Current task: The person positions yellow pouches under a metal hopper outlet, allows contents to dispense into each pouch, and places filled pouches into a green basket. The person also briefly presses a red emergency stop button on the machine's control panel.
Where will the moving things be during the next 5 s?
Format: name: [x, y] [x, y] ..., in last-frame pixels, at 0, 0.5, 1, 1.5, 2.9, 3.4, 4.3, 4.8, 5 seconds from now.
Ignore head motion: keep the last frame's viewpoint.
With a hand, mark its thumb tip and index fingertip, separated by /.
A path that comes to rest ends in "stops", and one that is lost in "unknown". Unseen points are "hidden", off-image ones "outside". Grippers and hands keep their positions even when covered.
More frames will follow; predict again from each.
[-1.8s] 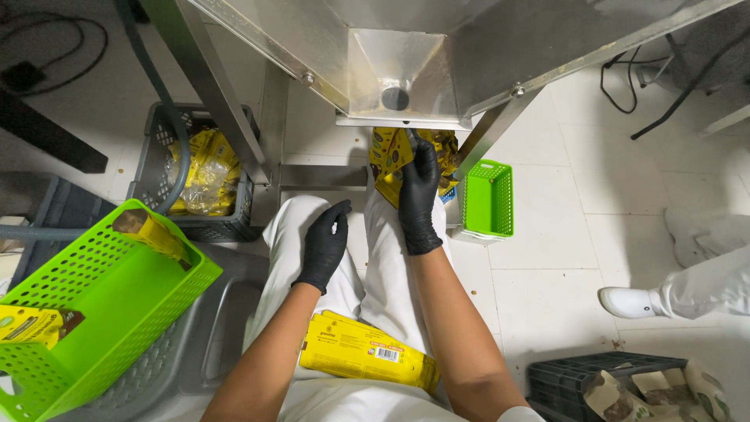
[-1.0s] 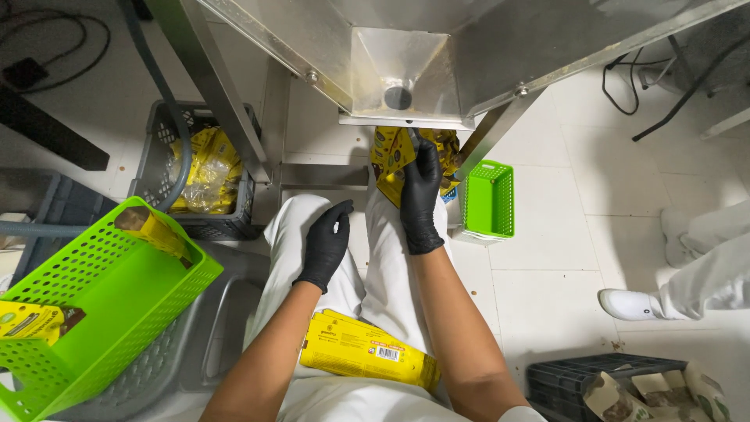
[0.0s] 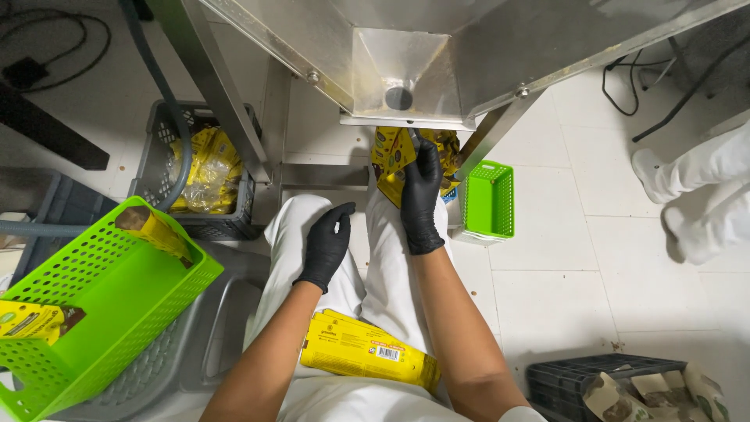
left hand: [345, 213]/[353, 202] [384, 137]/[379, 125] [384, 154]/[379, 128] [388, 150]/[385, 126] [346, 220]/[350, 198] stops

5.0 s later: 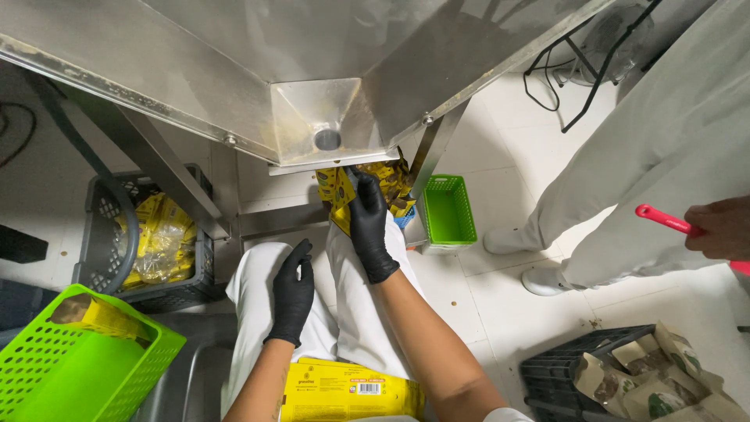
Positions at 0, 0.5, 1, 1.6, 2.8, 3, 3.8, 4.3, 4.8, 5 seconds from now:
left hand: [306, 261]/[307, 241] [297, 216]/[288, 198] [337, 172]/[316, 158] [348, 162]/[323, 155] [339, 168]/[319, 157] [340, 167]/[316, 157] [335, 173]/[316, 158] [310, 247]/[305, 234] [316, 248]/[314, 235] [316, 253]/[316, 238]
right hand: [349, 185]/[350, 177] [349, 189]/[355, 175] [348, 189]/[355, 174] [349, 185]/[354, 172] [347, 183]/[357, 169] [349, 185]/[355, 172] [349, 194]/[367, 172] [349, 192]/[360, 169] [350, 190]/[356, 176] [353, 190]/[357, 175]

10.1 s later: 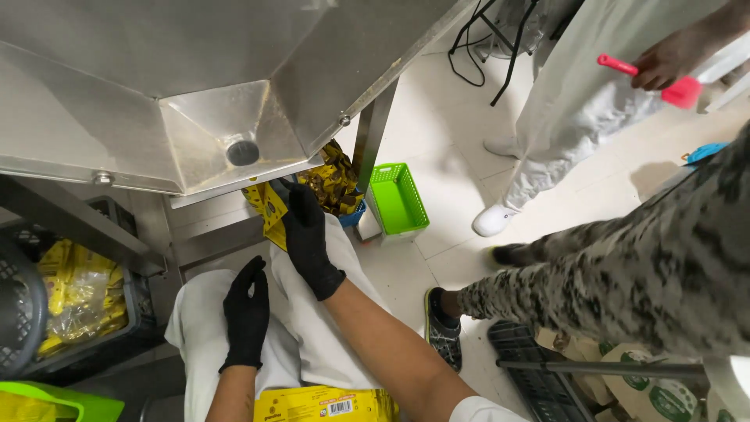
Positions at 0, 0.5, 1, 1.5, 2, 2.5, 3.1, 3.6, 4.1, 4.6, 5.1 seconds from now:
yellow pouch: [271, 211] [270, 212] [271, 212] [272, 214] [272, 213] [279, 211] [248, 225] [257, 220] [249, 231] stops
left hand: [258, 275]/[258, 259] [259, 276]/[261, 261] [260, 273]/[261, 261] [257, 272]/[259, 260] [256, 275]/[258, 262] [257, 276]/[254, 265] [105, 259]/[113, 245] outside unknown
right hand: [277, 197]/[276, 185] [277, 196]/[275, 189] [276, 203]/[285, 183] [281, 204]/[289, 186] [282, 205]/[287, 186] [289, 201]/[302, 182] [257, 209]/[266, 210] [267, 211]/[275, 196] [269, 224]/[266, 228] [265, 217]/[268, 225] [256, 218]/[265, 229]

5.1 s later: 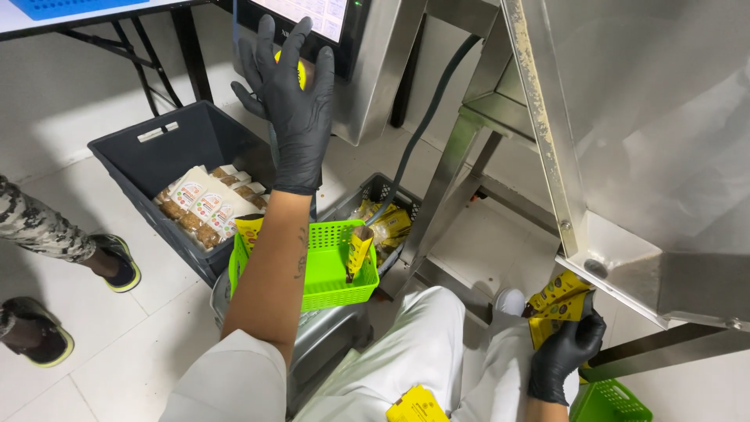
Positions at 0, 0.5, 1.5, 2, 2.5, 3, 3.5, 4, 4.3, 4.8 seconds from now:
left hand: [327, 54]/[312, 27] [335, 58]/[329, 33] [404, 85]/[419, 79] [416, 86]/[424, 83] [421, 88]/[425, 88] stops

